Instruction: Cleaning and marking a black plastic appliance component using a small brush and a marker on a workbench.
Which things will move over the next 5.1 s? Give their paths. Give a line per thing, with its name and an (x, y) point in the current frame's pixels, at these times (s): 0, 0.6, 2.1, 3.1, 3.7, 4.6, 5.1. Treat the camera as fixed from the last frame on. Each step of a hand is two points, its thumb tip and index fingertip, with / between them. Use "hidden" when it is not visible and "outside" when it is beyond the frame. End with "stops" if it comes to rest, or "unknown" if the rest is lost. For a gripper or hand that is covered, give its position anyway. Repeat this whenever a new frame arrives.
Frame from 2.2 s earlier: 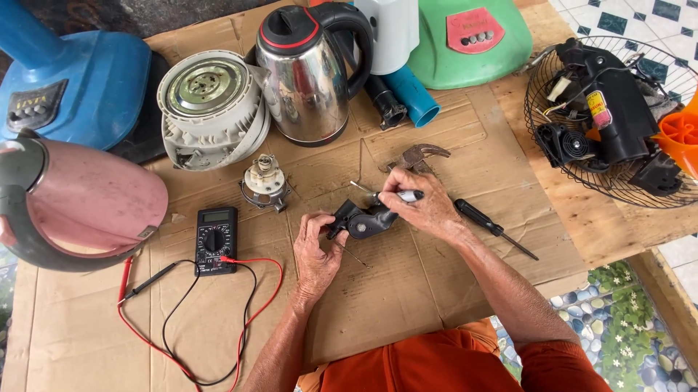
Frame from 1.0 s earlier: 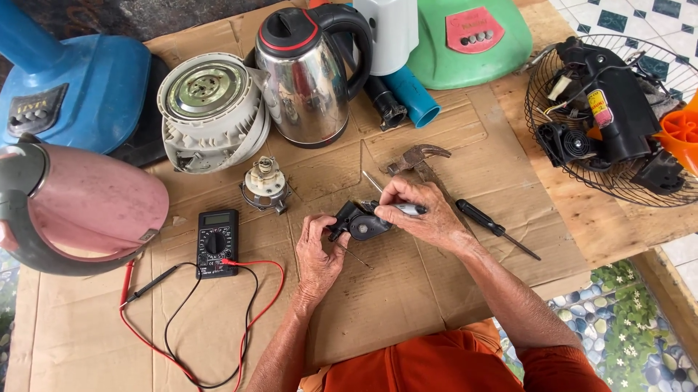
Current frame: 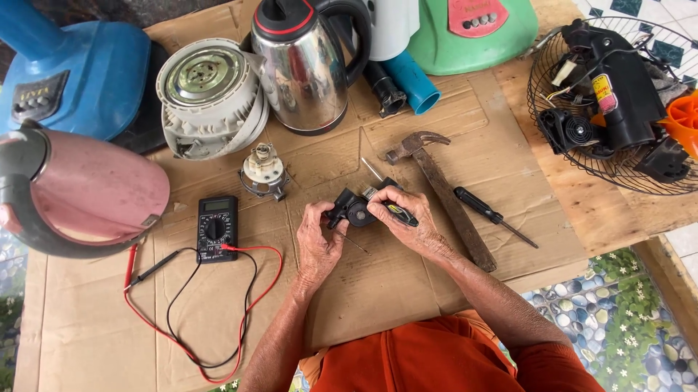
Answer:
black plastic fan neck joint with metal rod: (357, 210) (360, 211) (360, 205) (351, 192) (352, 196) stops
small paintbrush with black and white handle: (389, 206) (409, 196) (418, 191) (394, 174) (397, 181) (430, 162) (416, 191)
left hand: (343, 221)/(331, 208) (344, 220)/(332, 207) (346, 218)/(330, 206) (335, 200)/(321, 195) (339, 207)/(328, 202) stops
right hand: (371, 203)/(371, 206) (391, 191)/(387, 188) (397, 207)/(398, 208) (383, 170)/(385, 169) (386, 179)/(387, 178) (418, 157)/(422, 159) (406, 192)/(408, 186)

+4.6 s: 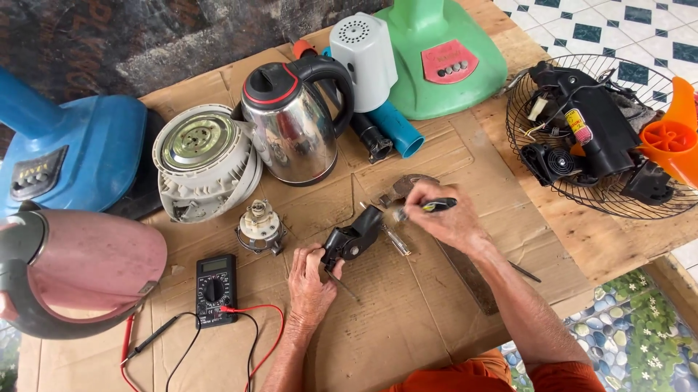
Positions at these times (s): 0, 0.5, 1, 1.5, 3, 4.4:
small paintbrush with black and white handle: (421, 208) (410, 237) (408, 221) (413, 212) (378, 212) (383, 237)
right hand: (408, 204)/(413, 206) (401, 239)/(402, 233) (386, 232)/(386, 227) (400, 199)/(400, 201) (358, 208)/(366, 213) (362, 229)/(381, 239)

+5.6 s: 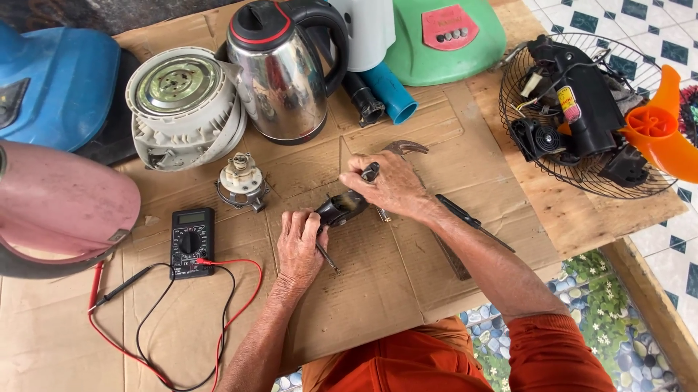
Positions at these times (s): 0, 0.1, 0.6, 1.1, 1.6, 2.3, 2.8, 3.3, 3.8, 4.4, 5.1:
small paintbrush with black and white handle: (362, 182) (367, 176) (361, 183) (360, 173) (363, 188) (359, 187) (370, 168) (371, 170) (362, 194) (381, 192) (374, 186)
right hand: (346, 168)/(362, 184) (344, 165)/(361, 174) (341, 168)/(354, 179) (338, 173)/(344, 169) (349, 183)/(356, 191) (342, 177)/(355, 189) (337, 168)/(354, 176) (353, 159)/(373, 163) (353, 177)/(357, 179) (359, 185)/(361, 178) (353, 186)/(354, 181)

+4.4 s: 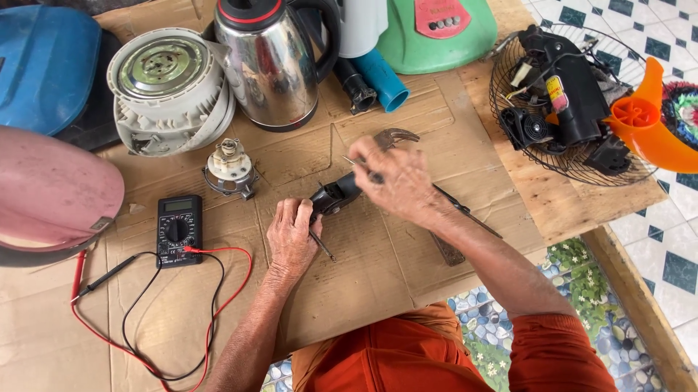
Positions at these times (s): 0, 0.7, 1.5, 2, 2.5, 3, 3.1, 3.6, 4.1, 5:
small paintbrush with black and white handle: (371, 177) (364, 171) (358, 153) (333, 158) (347, 175) (337, 169) (342, 173) (360, 164) (383, 153) (365, 195)
right hand: (349, 171)/(350, 163) (342, 172)/(344, 166) (345, 136)/(352, 121) (317, 158)/(322, 153) (334, 172)/(336, 168) (320, 166)/(327, 160) (328, 161)/(333, 160) (341, 154)/(344, 153) (362, 149)/(367, 148) (346, 203)/(349, 188)

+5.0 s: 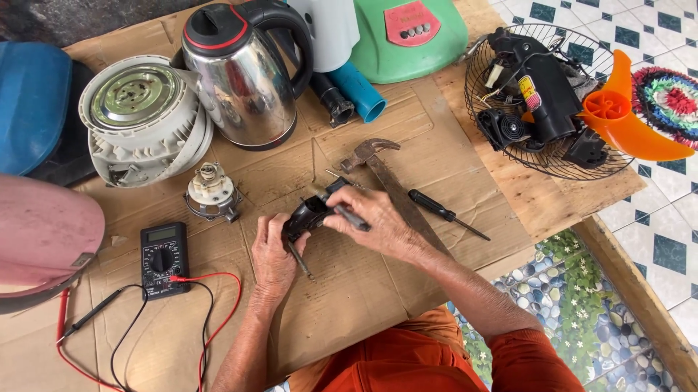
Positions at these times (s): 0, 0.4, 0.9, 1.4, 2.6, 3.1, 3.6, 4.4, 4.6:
black plastic fan neck joint with metal rod: (310, 213) (310, 210) (300, 200) stops
small paintbrush with black and white handle: (345, 212) (337, 212) (342, 198) (348, 200) (325, 228) (307, 228) (306, 207) (330, 166) (343, 180)
left hand: (308, 234)/(287, 216) (288, 221)/(285, 213) (280, 222)/(273, 210) (291, 226)/(285, 217) (295, 228)/(270, 207) (296, 229)/(266, 205) (297, 231)/(268, 206) (297, 230)/(274, 210) (299, 231)/(282, 215)
right hand: (326, 221)/(329, 206) (331, 226)/(329, 208) (350, 212)/(344, 199) (360, 207)/(358, 194) (339, 250)/(332, 237) (320, 244)/(312, 233) (312, 208)/(311, 206) (335, 163)/(333, 167) (348, 192)/(341, 189)

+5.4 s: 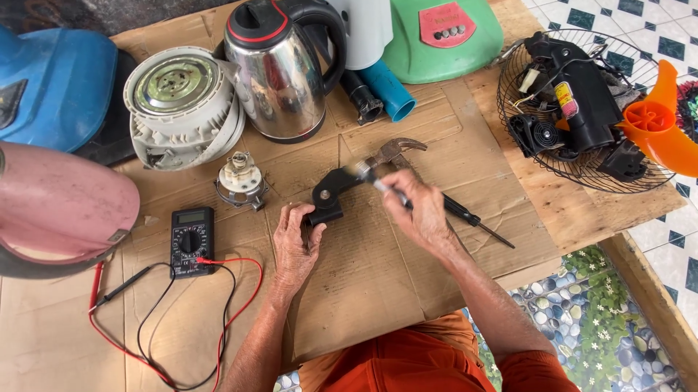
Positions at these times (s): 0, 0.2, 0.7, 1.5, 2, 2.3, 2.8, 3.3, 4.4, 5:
black plastic fan neck joint with metal rod: (328, 193) (331, 196) (331, 193) (330, 190) (342, 197) (347, 207) (328, 199) (327, 201) (320, 196) (320, 194)
small paintbrush with black and white handle: (381, 185) (361, 208) (386, 194) (373, 189) (373, 193) (388, 211) (393, 193) (366, 222) (372, 207) (364, 208)
left hand: (325, 221)/(315, 208) (326, 222)/(315, 211) (329, 222)/(317, 212) (318, 221)/(316, 215) (323, 220)/(324, 224) (325, 221)/(323, 204) (303, 215)/(299, 203) (303, 215)/(294, 200) (295, 210)/(290, 199) (293, 210)/(288, 200)
right hand: (396, 188)/(390, 179) (371, 223)/(365, 213) (396, 200)/(390, 192) (373, 207)/(369, 196) (382, 208)/(378, 197) (390, 224)/(389, 212) (394, 203)/(389, 194) (381, 225)/(376, 216) (367, 234)/(366, 228) (355, 232)/(354, 227)

